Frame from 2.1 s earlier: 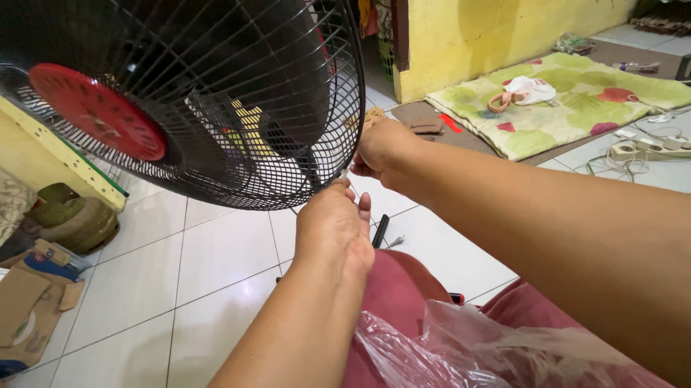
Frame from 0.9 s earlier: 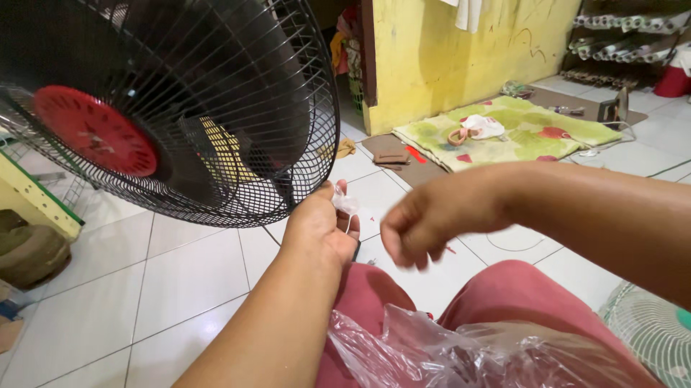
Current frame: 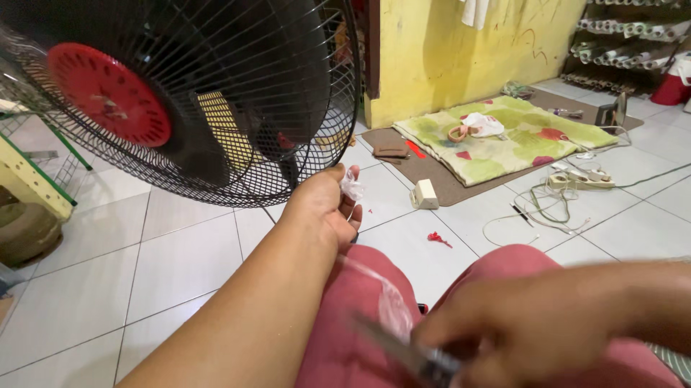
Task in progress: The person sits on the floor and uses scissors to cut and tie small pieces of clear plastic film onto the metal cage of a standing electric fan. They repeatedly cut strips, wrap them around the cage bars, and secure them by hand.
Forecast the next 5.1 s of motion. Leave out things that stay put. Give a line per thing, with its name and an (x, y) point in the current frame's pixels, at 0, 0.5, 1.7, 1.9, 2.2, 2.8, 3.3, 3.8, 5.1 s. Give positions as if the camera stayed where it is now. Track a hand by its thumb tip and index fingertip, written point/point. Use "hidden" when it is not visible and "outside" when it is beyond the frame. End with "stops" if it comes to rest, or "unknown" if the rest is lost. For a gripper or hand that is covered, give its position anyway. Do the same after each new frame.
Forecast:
black-handled scissors: (416, 358) (413, 191) (385, 217) (384, 217) (407, 207) (404, 173) (382, 160) (398, 152) (372, 176)
large clear plastic sheet: (394, 310) (430, 244) (460, 271) (450, 276) (484, 257) (509, 168) (484, 141) (509, 115) (465, 149)
small clear plastic strip: (351, 188) (353, 190) hidden hidden (361, 188) (354, 203) (339, 185) (342, 184) hidden
left hand: (340, 167)/(346, 168) (345, 177)/(347, 169) (348, 179)/(347, 169) (344, 177)/(346, 169) (340, 176)/(344, 176) (341, 187)/(342, 189) (339, 184)/(341, 190) (344, 185)/(346, 187) (349, 198)/(358, 193)
right hand: (470, 380)/(433, 374) (415, 182)/(411, 190) (417, 236)/(409, 225) (402, 245)/(396, 226) (429, 231)/(415, 229) (423, 177)/(418, 177) (391, 163)/(396, 167) (413, 155)/(417, 151) (388, 177)/(397, 182)

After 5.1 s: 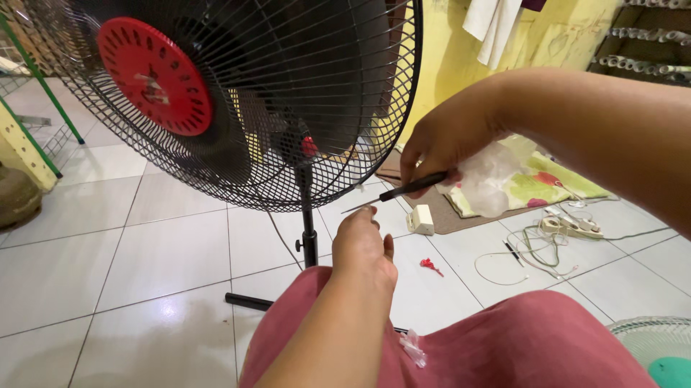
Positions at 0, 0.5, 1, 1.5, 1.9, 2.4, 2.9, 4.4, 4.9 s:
black-handled scissors: (397, 192) (449, 226) hidden hidden hidden hidden hidden hidden hidden
large clear plastic sheet: (488, 178) (554, 209) (565, 270) (579, 348) (500, 224) (511, 252) (532, 296) (507, 263) (511, 318)
small clear plastic strip: hidden hidden (400, 212) (437, 199) (440, 213) hidden hidden hidden hidden
left hand: (364, 210)/(373, 206) (367, 225)/(372, 223) (393, 202)/(393, 206) (425, 186)/(432, 185) (423, 203)/(432, 194) (522, 263)/(494, 237) (509, 262)/(502, 281) (483, 254)/(471, 260) (503, 288)/(490, 294)
right hand: (415, 196)/(420, 201) (484, 236)/(470, 233) outside (500, 294)/(478, 295) (525, 200)/(513, 176) (526, 240)/(528, 237) (532, 273)/(519, 270) (532, 273)/(527, 276) (539, 323)/(535, 329)

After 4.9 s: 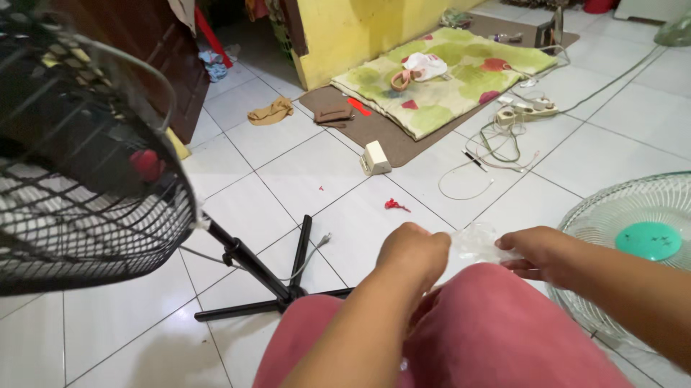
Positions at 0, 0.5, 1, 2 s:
large clear plastic sheet: (473, 246) (455, 269) (444, 293) hidden
left hand: (442, 244)/(433, 250) (413, 237)/(410, 243) (397, 230)/(391, 234) (416, 258)/(408, 265)
right hand: (500, 244)/(498, 249) (471, 254)/(471, 255) (474, 291)/(470, 289) (441, 295)/(434, 284)

